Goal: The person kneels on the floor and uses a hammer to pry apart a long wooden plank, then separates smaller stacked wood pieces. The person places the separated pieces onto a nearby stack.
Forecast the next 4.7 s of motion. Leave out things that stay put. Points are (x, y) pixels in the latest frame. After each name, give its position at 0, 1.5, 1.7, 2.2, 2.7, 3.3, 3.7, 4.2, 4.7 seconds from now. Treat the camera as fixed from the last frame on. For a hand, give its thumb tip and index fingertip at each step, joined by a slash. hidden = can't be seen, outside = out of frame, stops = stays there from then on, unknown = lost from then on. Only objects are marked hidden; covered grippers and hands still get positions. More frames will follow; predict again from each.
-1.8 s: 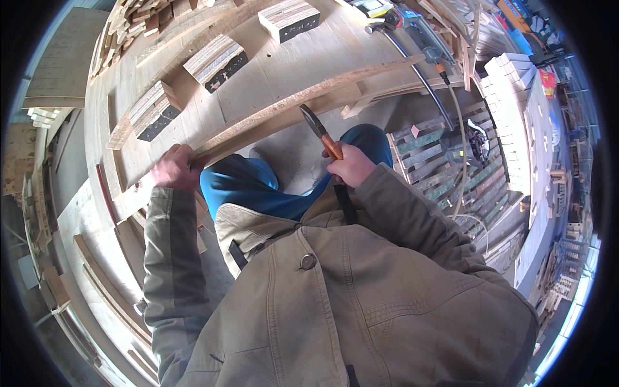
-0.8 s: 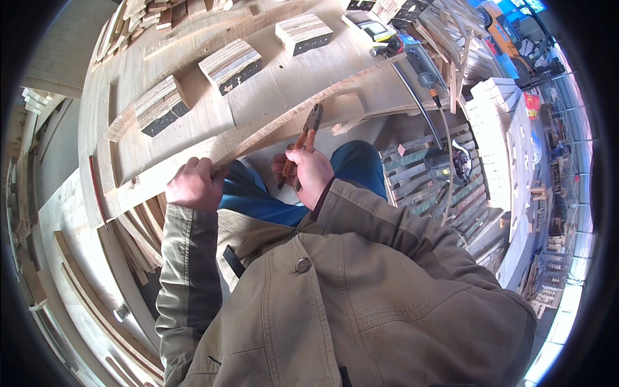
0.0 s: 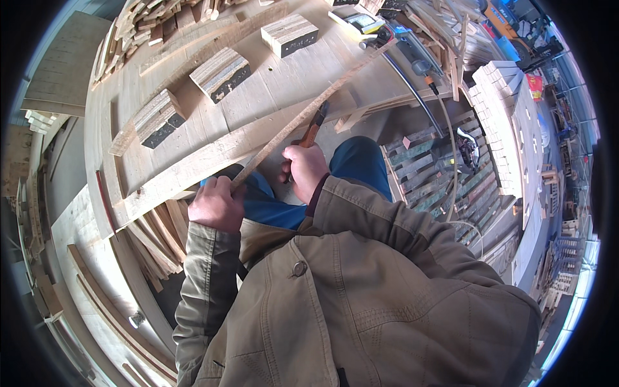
long wooden plank: (311, 109) (302, 99) (301, 92) (288, 92) (281, 90) (278, 100) (281, 98) (294, 102) (314, 110)
orange-handled pliers: (312, 131) (319, 119) (320, 114) (330, 139) (324, 146) (324, 148) (323, 149) (327, 143) (328, 146)
left hand: (241, 189)/(228, 191) (241, 170)/(220, 177) (242, 169)/(219, 177) (237, 170)/(212, 178) (236, 169)/(214, 179) (238, 171)/(216, 179) (237, 171)/(216, 179) (229, 176)/(219, 169) (232, 194)/(224, 166)
right hand: (286, 148)/(288, 147) (296, 146)/(303, 137) (303, 149)/(307, 138) (326, 173)/(324, 161) (327, 176)/(321, 166) (340, 170)/(334, 150) (336, 171)/(333, 154) (336, 173)/(330, 162) (337, 175)/(330, 162)

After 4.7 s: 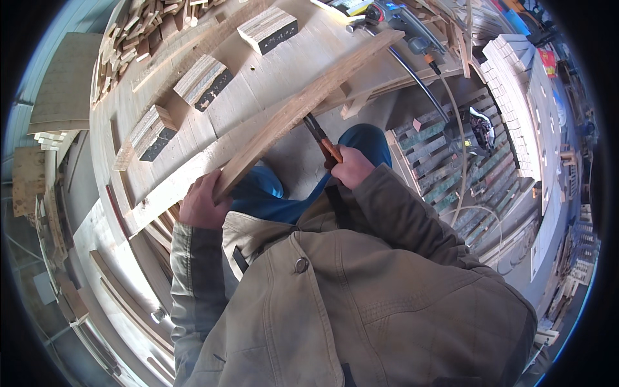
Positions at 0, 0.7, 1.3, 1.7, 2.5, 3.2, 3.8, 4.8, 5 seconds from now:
long wooden plank: (302, 104) (300, 112) (292, 107) (274, 104) (273, 103) (263, 110) (270, 111) (275, 112) (276, 112)
orange-handled pliers: (323, 139) (327, 147) (317, 142) (315, 155) (327, 127) (320, 120) stops
left hand: (227, 198)/(217, 172) (232, 213)/(234, 193) (216, 212)/(213, 192) (196, 204)/(195, 191) (223, 220)/(222, 204) (207, 221)/(205, 203) (204, 221)/(204, 202) (202, 222)/(202, 199) (204, 222)/(203, 196)
right hand: (334, 169)/(326, 156) (335, 172)/(329, 163) (319, 165)/(316, 161) (325, 181)/(317, 172) (329, 160)/(322, 147) (337, 139)/(332, 128) (343, 142)/(337, 130) (341, 142)/(342, 135) (334, 145)/(338, 141)

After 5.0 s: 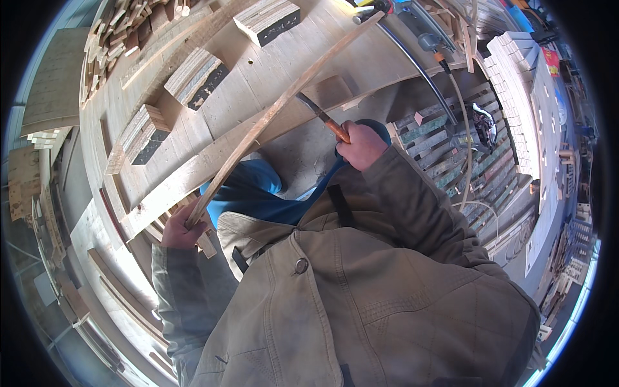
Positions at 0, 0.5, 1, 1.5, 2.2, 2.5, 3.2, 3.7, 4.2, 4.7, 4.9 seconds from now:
long wooden plank: (276, 107) (282, 109) (285, 107) (271, 96) (281, 91) (286, 92) (292, 92) (291, 92) (294, 94) (293, 93) (289, 96)
orange-handled pliers: (327, 119) (328, 122) (323, 131) (306, 117) (316, 118) (315, 115) (310, 112) (312, 108) (325, 110) (327, 109) (335, 119)
left hand: (202, 226)/(200, 198) (214, 229)/(208, 196) (214, 226)/(210, 198) (233, 227)/(229, 204) (234, 222)/(229, 196) (237, 223)/(233, 197) (247, 226)/(239, 199) (247, 228)/(240, 199) (242, 224)/(235, 197) (242, 226)/(237, 201) (242, 233)/(241, 214)
right hand: (337, 145)/(341, 140) (334, 148)/(341, 139) (321, 153)/(326, 148) (303, 147)/(305, 143) (313, 148)/(310, 139) (305, 144)/(301, 132) (297, 142)/(294, 131) (295, 141)/(295, 131) (311, 145)/(313, 133) (319, 143)/(320, 131) (337, 149)/(337, 141)

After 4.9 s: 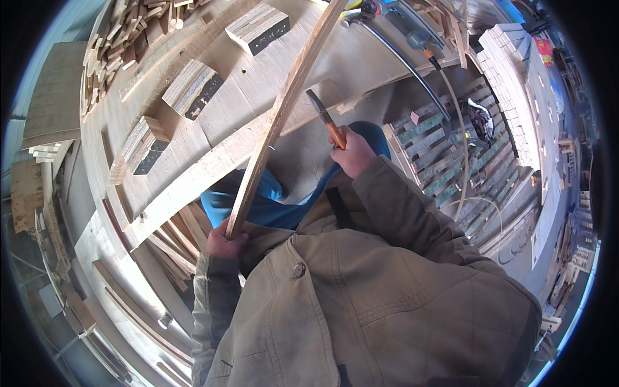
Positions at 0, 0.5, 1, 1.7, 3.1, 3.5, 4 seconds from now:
orange-handled pliers: (329, 122) (331, 130) (323, 146) (317, 159) stops
left hand: (244, 239)/(242, 220) (247, 237)/(243, 212) (249, 236)/(243, 211) (248, 234)/(242, 206) stops
right hand: (333, 152)/(332, 144) (333, 156)/(330, 149) (337, 163)/(332, 151) (336, 175)/(328, 162) (333, 176)/(330, 165) stops

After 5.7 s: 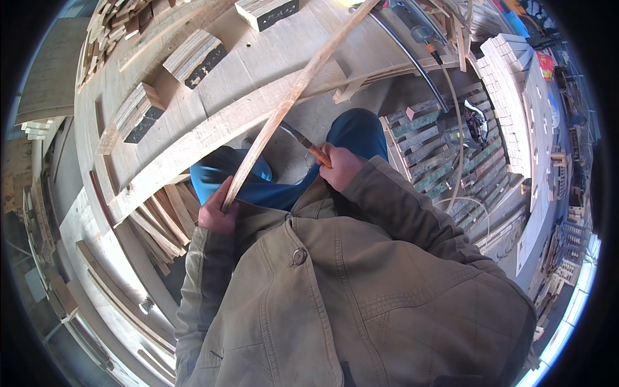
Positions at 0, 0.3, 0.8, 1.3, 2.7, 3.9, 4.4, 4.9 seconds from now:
long wooden plank: (291, 98) (293, 97) (284, 90) (273, 85) (288, 87) (286, 85) (284, 86) (288, 77)
orange-handled pliers: (310, 147) (311, 147) (307, 141) (297, 130) (321, 130) (303, 142) (299, 135) (292, 122)
left hand: (235, 206)/(229, 178) (236, 206)/(230, 178) (252, 204)/(244, 178) (257, 195)/(247, 169) (251, 198)/(245, 173) (254, 196)/(245, 172) (256, 196)/(248, 174) (255, 194)/(246, 169)
right hand: (321, 167)/(321, 160) (320, 168)/(320, 160) (312, 169)/(312, 164) (298, 161)/(298, 156) (334, 151)/(333, 144) (308, 174)/(293, 160) (300, 170)/(287, 154) (282, 157)/(277, 146)

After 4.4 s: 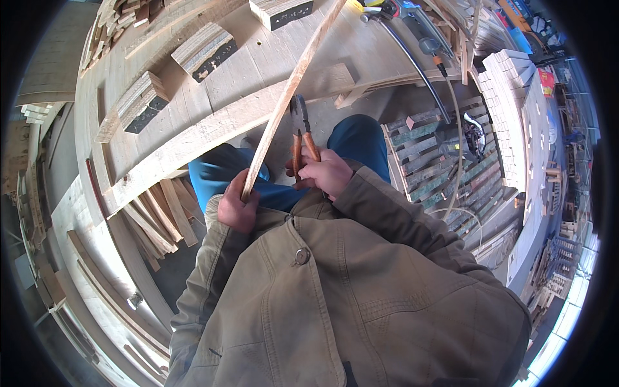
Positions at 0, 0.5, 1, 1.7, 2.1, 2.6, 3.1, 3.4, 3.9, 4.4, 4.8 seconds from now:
orange-handled pliers: (303, 136) (297, 123) (294, 117) (298, 114) (304, 119) (307, 121) (315, 131) (314, 130) (316, 133) stops
right hand: (302, 171)/(289, 155) (286, 157)/(281, 146) (275, 149)/(273, 140) (284, 149)/(285, 135) (292, 154)/(292, 142) (304, 153)/(298, 142) (327, 154)/(325, 140) (330, 150)/(328, 131) (325, 157)/(322, 144) (322, 157)/(320, 149) (324, 157)/(321, 150)

